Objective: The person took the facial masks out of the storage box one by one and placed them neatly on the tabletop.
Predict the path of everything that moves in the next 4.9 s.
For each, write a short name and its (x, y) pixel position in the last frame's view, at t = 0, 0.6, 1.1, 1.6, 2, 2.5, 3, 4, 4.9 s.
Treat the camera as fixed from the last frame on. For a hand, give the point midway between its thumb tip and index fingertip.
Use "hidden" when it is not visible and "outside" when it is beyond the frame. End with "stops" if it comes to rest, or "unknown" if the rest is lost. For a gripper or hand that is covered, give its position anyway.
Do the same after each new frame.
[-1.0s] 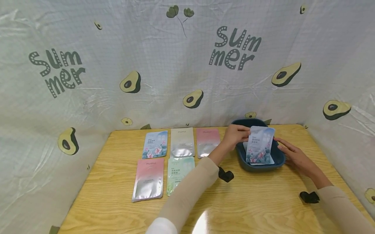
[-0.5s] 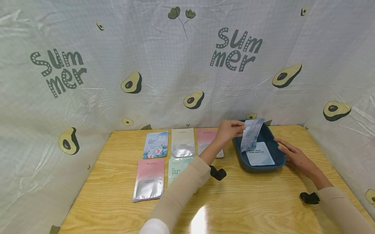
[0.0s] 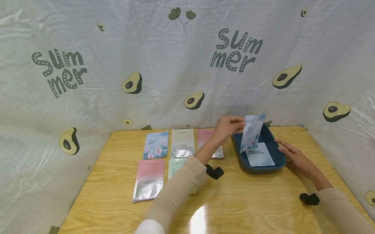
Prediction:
blue floral facial mask packet: (252, 133) (245, 131) (229, 129) (214, 142) (212, 154) (216, 171) (215, 172) (214, 177) (209, 178)
left hand: (243, 122) (233, 119) (216, 122) (204, 134) (203, 143) (201, 157) (198, 160) (198, 162) (210, 144)

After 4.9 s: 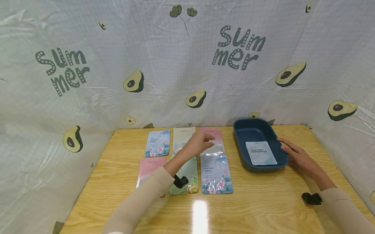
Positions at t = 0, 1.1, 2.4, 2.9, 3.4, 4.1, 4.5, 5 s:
left hand: (212, 142) (258, 137) (259, 139) (257, 142) unknown

